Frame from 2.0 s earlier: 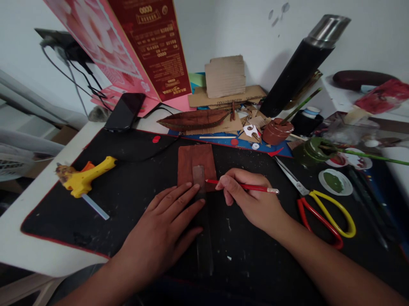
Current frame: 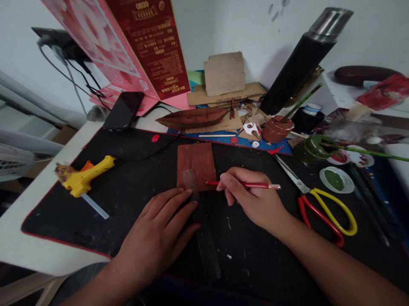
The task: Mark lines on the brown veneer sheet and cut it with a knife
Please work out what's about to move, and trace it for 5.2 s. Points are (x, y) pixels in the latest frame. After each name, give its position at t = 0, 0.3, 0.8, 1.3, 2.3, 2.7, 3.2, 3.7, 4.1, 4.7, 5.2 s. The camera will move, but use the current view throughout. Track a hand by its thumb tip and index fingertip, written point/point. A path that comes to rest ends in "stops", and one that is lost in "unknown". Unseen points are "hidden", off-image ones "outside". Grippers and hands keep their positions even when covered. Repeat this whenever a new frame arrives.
clear plastic ruler: (201, 224) (201, 225) (202, 229) (201, 231) stops

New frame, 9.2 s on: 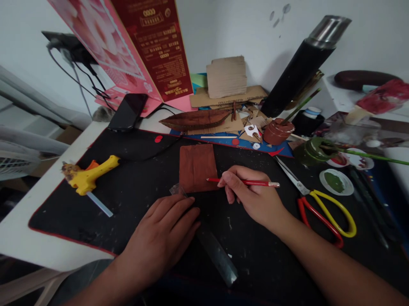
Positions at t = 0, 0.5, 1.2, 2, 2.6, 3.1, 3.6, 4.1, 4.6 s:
red pencil: (243, 182) (253, 177) (255, 177) (267, 172) (261, 173) (273, 168) (262, 172) (254, 177) (253, 179)
clear plastic ruler: (202, 233) (205, 238) (202, 234) (219, 186) (212, 188) (221, 204) (216, 227) (212, 223) (198, 225)
left hand: (195, 220)/(200, 212) (191, 229)/(200, 218) (192, 222)/(195, 226) (199, 181)/(202, 184) (186, 193)/(192, 185) (186, 198)/(190, 202) (202, 181)/(208, 192) (206, 228)/(218, 216) (171, 199)/(172, 184)
right hand: (223, 170)/(221, 188) (234, 162)/(228, 180) (236, 162)/(230, 181) (247, 155)/(239, 173) (242, 157)/(235, 176) (255, 149)/(244, 169) (242, 156)/(236, 175) (234, 164)/(229, 180) (231, 168)/(227, 183)

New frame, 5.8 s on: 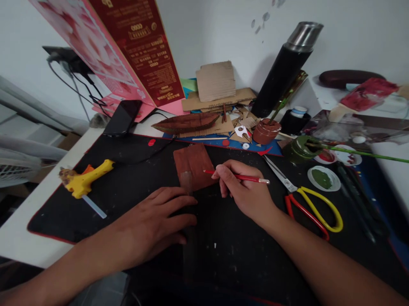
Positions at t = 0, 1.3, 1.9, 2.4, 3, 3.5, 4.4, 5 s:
red pencil: (236, 176) (242, 175) (239, 176) (239, 175) (239, 174) (244, 169) (242, 171) (241, 172)
clear plastic ruler: (189, 226) (181, 218) (182, 218) (180, 217) (196, 218) (221, 217) (219, 222) (217, 224)
left hand: (184, 232)/(197, 223) (201, 194)/(202, 200) (156, 189)/(171, 179) (170, 202)/(185, 204) (189, 214)/(198, 226) (208, 212)/(226, 211) (198, 216)/(210, 197) (199, 216)/(209, 198)
right hand: (216, 165)/(214, 180) (221, 161)/(217, 177) (219, 164)/(216, 181) (220, 163)/(216, 179) (219, 162)/(217, 179) (225, 157)/(222, 173) (221, 158)/(218, 175) (220, 159)/(218, 175)

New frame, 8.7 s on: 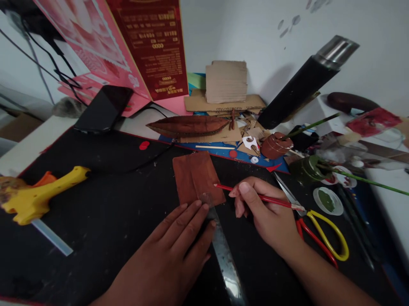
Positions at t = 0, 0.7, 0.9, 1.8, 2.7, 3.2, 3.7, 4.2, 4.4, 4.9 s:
red pencil: (259, 196) (260, 196) (260, 196) (261, 198) (259, 198) (280, 189) (274, 193) (272, 194) (274, 193) (284, 193)
clear plastic ruler: (222, 254) (222, 255) (222, 255) (224, 260) (216, 272) (216, 271) (216, 271) (212, 271) (215, 256) (212, 211)
brown veneer sheet: (197, 181) (197, 181) (197, 181) (197, 181) (197, 181) (196, 172) (184, 187) stops
left hand: (208, 252)/(216, 223) (208, 251)/(216, 225) (206, 249)/(215, 226) (202, 247)/(214, 225) (206, 250)/(215, 232) (217, 214)/(228, 197) (189, 244)/(200, 223) (178, 256)/(171, 259) (178, 246)/(176, 248) (181, 215)/(183, 205)
right hand: (238, 181)/(231, 199) (240, 180)/(231, 199) (240, 180)/(231, 199) (239, 182)/(232, 200) (244, 185)/(234, 201) (271, 168)/(252, 185) (263, 173)/(245, 190) (256, 176)/(243, 193) (260, 175)/(246, 191) (272, 171)/(252, 188)

